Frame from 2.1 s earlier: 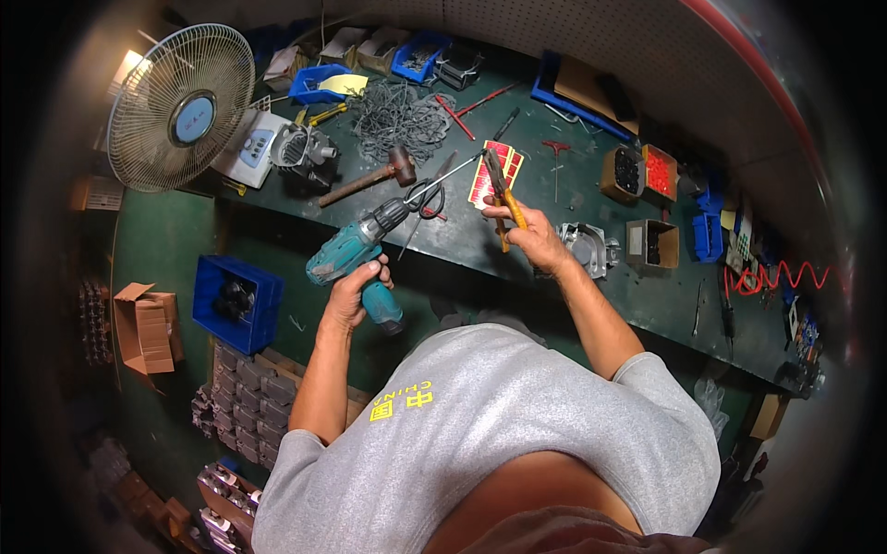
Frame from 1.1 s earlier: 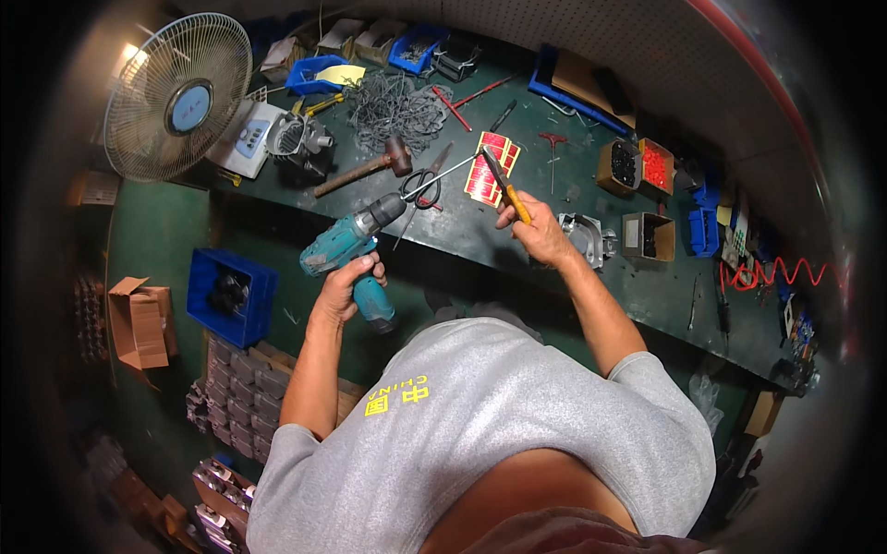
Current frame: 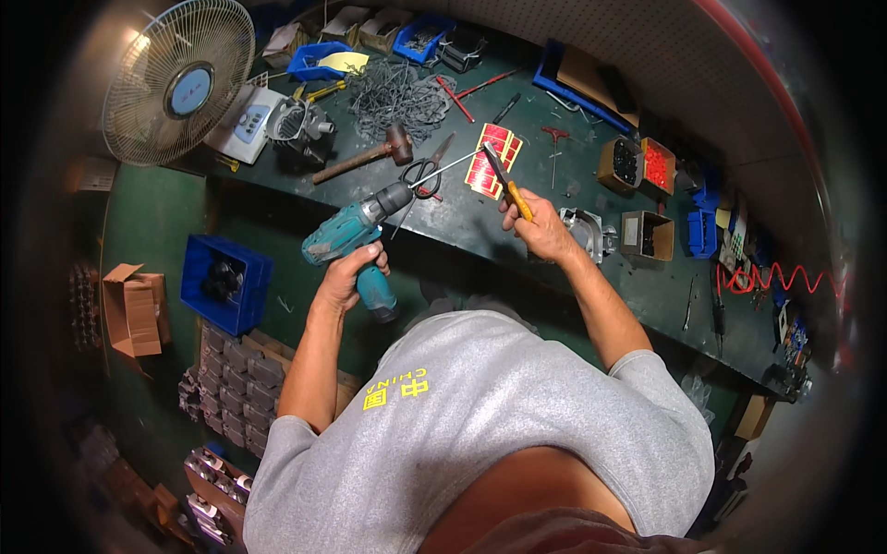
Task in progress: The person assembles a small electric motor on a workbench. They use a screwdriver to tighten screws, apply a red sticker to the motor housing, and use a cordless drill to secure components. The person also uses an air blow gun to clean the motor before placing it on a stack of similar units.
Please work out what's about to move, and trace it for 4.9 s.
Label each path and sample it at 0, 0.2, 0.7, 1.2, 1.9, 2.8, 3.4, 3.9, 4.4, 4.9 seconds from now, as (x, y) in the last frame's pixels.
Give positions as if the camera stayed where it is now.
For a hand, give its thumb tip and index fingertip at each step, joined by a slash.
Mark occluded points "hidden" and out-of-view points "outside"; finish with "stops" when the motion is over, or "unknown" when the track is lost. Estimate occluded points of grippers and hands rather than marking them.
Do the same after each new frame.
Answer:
teal cordless drill: (348, 230) (348, 230) (353, 233) (339, 244) (341, 244) (344, 242) (344, 244) (346, 251) (351, 248) (381, 237)
yellow-handled pliers: (507, 186) (507, 186) (482, 205) (477, 210) (482, 199) (485, 198) (480, 200) (455, 202) (458, 209) (458, 209)
left hand: (376, 247)/(380, 246) (376, 246)/(383, 242) (379, 245)/(387, 240) (363, 257)/(371, 252) (365, 257)/(374, 253) (369, 256)/(376, 255) (368, 258)/(376, 255) (366, 262)/(373, 259) (372, 259)/(380, 256) (403, 250)/(409, 249)
right hand: (520, 223)/(511, 227) (517, 221)/(509, 225) (496, 243)/(473, 217) (480, 240)/(468, 223) (488, 235)/(472, 219) (493, 231)/(480, 225) (487, 234)/(471, 218) (458, 226)/(460, 210) (485, 210)/(484, 204) (551, 195)/(547, 188)

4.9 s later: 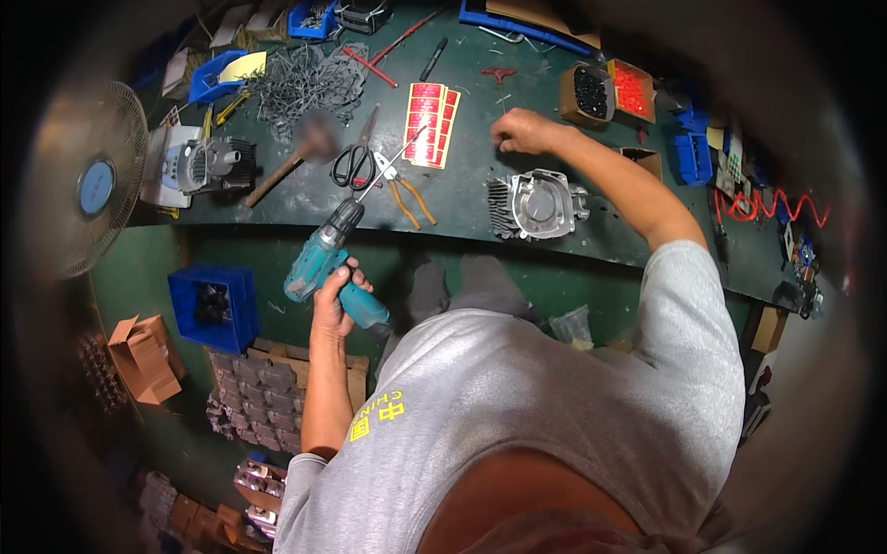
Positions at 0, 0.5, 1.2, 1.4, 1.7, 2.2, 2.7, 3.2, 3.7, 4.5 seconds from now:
teal cordless drill: (319, 260) (342, 259) (325, 243) (323, 244) (324, 243) (321, 245) (327, 240) (328, 238) (345, 233) (396, 251)
small dark screw: hidden hidden (491, 106) (496, 110) (501, 122) (508, 135) (512, 140) (514, 142) (516, 177) (574, 182)
left hand: (344, 269)/(353, 262) (372, 264)/(378, 257) (358, 256)/(367, 246) (358, 258)/(367, 248) (361, 261)/(368, 249) (356, 265)/(360, 254) (364, 261)/(366, 251) (366, 258)/(367, 248) (375, 258)/(380, 248) (429, 272)/(432, 261)
right hand: (506, 149)/(499, 141) (493, 168)/(487, 164) (502, 110)/(495, 99) (507, 115)/(498, 104) (511, 121)/(502, 110) (519, 134)/(510, 128) (523, 137)/(514, 132) (523, 142)/(515, 134) (520, 181)/(513, 170) (594, 173)/(573, 162)

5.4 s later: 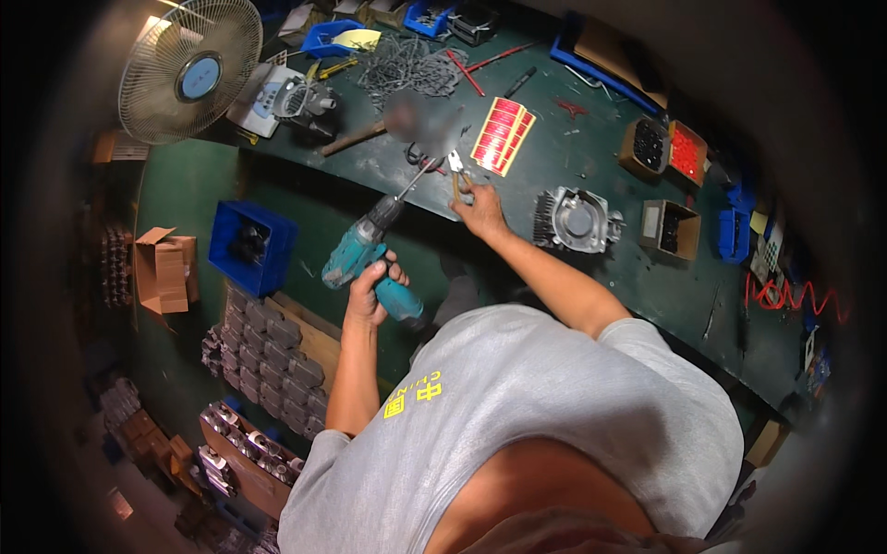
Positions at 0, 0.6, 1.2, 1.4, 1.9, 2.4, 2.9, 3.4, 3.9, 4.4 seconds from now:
teal cordless drill: (356, 252) (314, 239) (326, 220) (329, 220) (328, 223) (330, 228) (332, 233) (332, 237) (340, 236) (371, 225)
yellow-handled pliers: (460, 179) (467, 181) (463, 173) (461, 170) (465, 165) (469, 170) (469, 180) (457, 187) (465, 179) (526, 225)
left hand: (379, 265)/(390, 255) (336, 248)/(346, 242) (350, 231)/(360, 225) (354, 232)/(364, 226) (354, 235)/(363, 230) (354, 241)/(362, 238) (356, 245)/(364, 242) (355, 248)/(365, 243) (362, 248)/(371, 244) (398, 255)/(399, 244)
right hand: (453, 202)/(465, 188) (478, 197)/(473, 200) (478, 207)/(461, 184) (479, 206)/(461, 182) (485, 202)/(467, 186) (492, 204)/(483, 203) (493, 213)/(486, 213) (478, 218)/(465, 205) (463, 199)/(469, 183) (545, 231)/(547, 216)

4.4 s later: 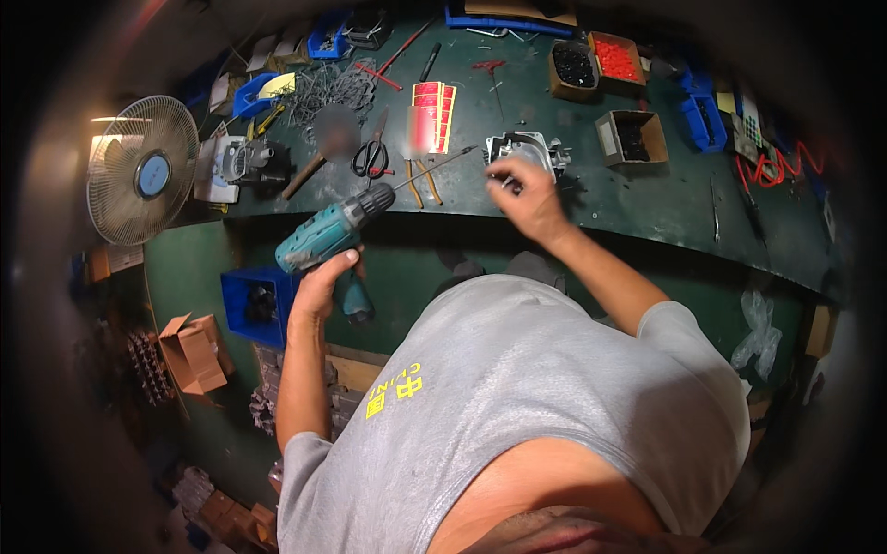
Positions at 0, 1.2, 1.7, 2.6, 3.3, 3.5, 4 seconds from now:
teal cordless drill: (324, 237) (448, 121) (483, 109) (483, 116) (482, 122) stops
left hand: (355, 255)/(357, 246) (437, 165)/(443, 138) (460, 155)/(463, 137) (456, 158)/(460, 140) (453, 159)/(454, 142) stops
right hand: (489, 186)/(485, 170) (504, 161)/(490, 149) (532, 145)/(528, 126) stops

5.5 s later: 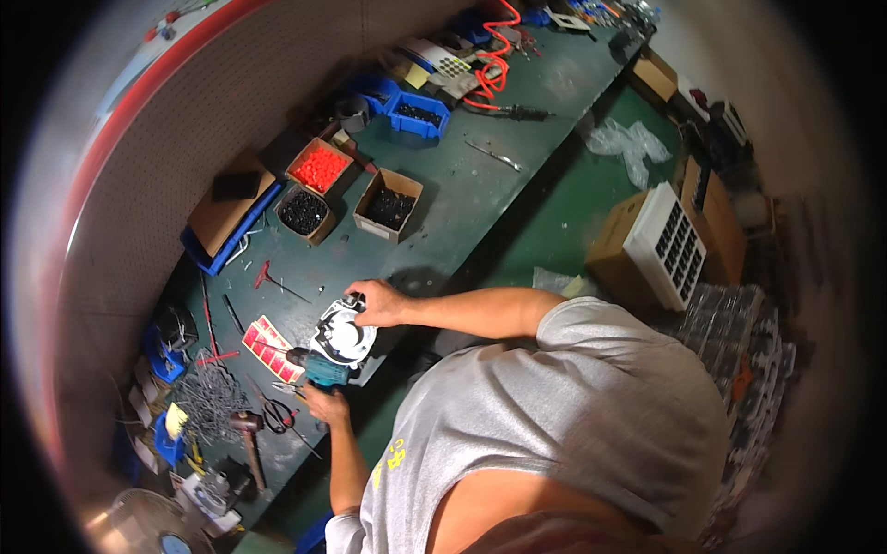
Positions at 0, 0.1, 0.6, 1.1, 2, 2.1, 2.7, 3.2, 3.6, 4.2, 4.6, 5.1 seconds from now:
teal cordless drill: (324, 370) (324, 369) (315, 386) stops
silver finned motor housing: (344, 332) (351, 332) (511, 258) (595, 208) (639, 132) (635, 126) (605, 106) (594, 109) (587, 95) (590, 86) (568, 80) (571, 79)
black air tool with red coiled hose: (524, 112) (524, 112) (524, 112) (524, 112) (524, 112) (524, 112) (524, 112) (524, 112) (524, 112) (518, 121) (541, 80) (576, 31)
left hand: (335, 392)/(307, 378) (335, 393)/(306, 377) (343, 352)/(323, 334) (585, 203)/(575, 207) (630, 130)/(624, 132) (627, 126)/(624, 127) (603, 111)/(596, 111) (598, 113)/(584, 115) (535, 116)/(530, 127) (519, 115)/(515, 124) (543, 73)/(531, 76) (579, 26)/(571, 19)
right hand: (356, 319)/(349, 293) (365, 317)/(358, 293) (530, 252)/(531, 236) (611, 205)/(614, 199) (653, 130)/(656, 130) (648, 125)/(651, 124) (612, 99)/(605, 92) (600, 96)/(588, 89) (597, 87)/(591, 82) (598, 78)/(591, 75) (574, 71)/(566, 68) (575, 65)/(567, 68)

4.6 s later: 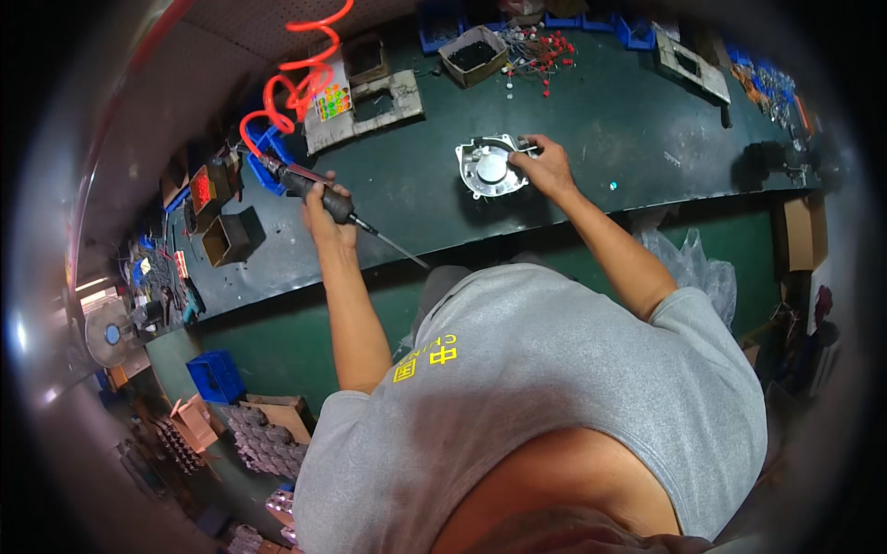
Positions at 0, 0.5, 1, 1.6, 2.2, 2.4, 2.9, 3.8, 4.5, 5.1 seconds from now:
black air tool with red coiled hose: (317, 194) (348, 128) (412, 124) (450, 103) (454, 117) (464, 143) (464, 150) (453, 154) (526, 145) (436, 196)
left hand: (324, 183)/(318, 179) (364, 110)/(348, 94) (445, 114)/(428, 97) (490, 110)/(484, 87) (502, 119)/(494, 95) (508, 144)/(497, 120) (503, 150)/(490, 128) (496, 150)/(478, 128) (558, 165)/(559, 145) (476, 190)/(458, 165)

